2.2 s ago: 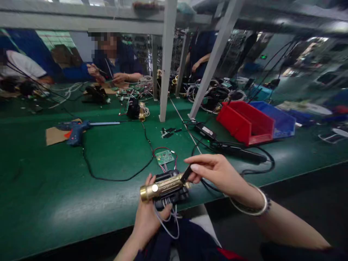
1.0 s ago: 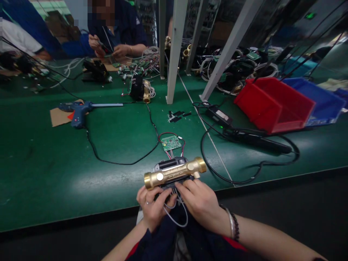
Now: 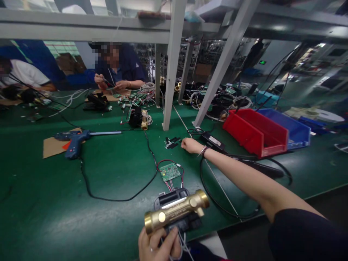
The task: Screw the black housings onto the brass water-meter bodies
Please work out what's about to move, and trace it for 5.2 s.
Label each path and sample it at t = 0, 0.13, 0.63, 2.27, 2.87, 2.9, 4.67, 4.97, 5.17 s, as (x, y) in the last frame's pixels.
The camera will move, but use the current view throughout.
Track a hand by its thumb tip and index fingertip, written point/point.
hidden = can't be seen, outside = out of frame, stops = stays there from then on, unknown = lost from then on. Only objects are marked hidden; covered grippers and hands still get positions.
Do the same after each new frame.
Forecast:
black electric screwdriver: (264, 169) (264, 169) (264, 169) (305, 155) (277, 254) (272, 251) (225, 227) (294, 211) (298, 210)
left hand: (169, 232)/(175, 231) (170, 232)/(175, 231) (175, 233)/(177, 232) (170, 226)/(173, 227) (175, 234)/(178, 232) (175, 234)/(178, 232) (173, 239)/(176, 231) (139, 230)/(152, 225) (156, 160)/(160, 158)
right hand: (179, 147)/(181, 146) (183, 147)/(184, 147) (195, 243)/(189, 243) (277, 156)/(307, 139) (244, 257)/(248, 214) (236, 250)/(240, 211) (190, 236)/(191, 193) (324, 201)/(305, 176) (334, 197)/(319, 179)

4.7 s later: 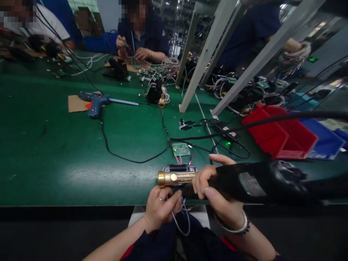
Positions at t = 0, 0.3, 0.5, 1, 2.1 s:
black electric screwdriver: (250, 184) (310, 195) (308, 197) hidden (296, 211)
left hand: (176, 196)/(180, 192) (152, 181)/(164, 180) (170, 134)/(173, 133) (183, 122)/(178, 126) (179, 194)/(176, 193)
right hand: (205, 190)/(212, 159) outside/(339, 168) outside unknown

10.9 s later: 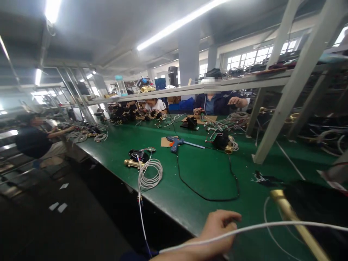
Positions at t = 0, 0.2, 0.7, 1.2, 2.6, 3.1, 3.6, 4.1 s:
brass water meter with black housing: hidden (277, 234) (266, 224) (261, 219) (261, 213) (268, 219) (271, 221) (271, 223)
left hand: (232, 224)/(239, 216) (233, 233)/(243, 232) (248, 216)/(240, 195) (251, 219)/(250, 209) (260, 201)/(253, 201) (265, 201)/(257, 204) (268, 207)/(256, 213) (266, 211)/(258, 204)

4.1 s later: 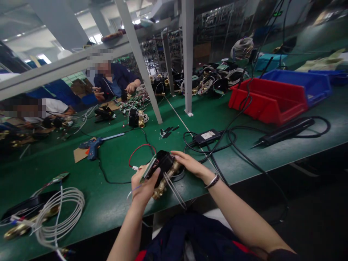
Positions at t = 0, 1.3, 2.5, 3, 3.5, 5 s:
brass water meter with black housing: (165, 171) (160, 175) (194, 178) (201, 168) (195, 190) (160, 187)
left hand: (158, 168)/(155, 165) (135, 170)/(145, 169) (140, 205)/(144, 187) (148, 195)/(149, 195) (139, 171)/(143, 171) (146, 170)/(155, 160)
right hand: (172, 157)/(169, 153) (183, 180)/(178, 183) (187, 164)/(188, 167) unknown

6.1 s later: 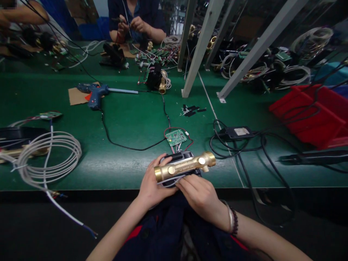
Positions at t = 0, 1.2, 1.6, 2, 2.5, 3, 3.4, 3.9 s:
right hand: (180, 185)/(177, 187) (192, 200)/(179, 189) (192, 186)/(185, 178) (191, 188)/(180, 185) (193, 194)/(183, 190) (190, 198)/(182, 197) (188, 138)/(179, 133) (178, 143)/(172, 133)

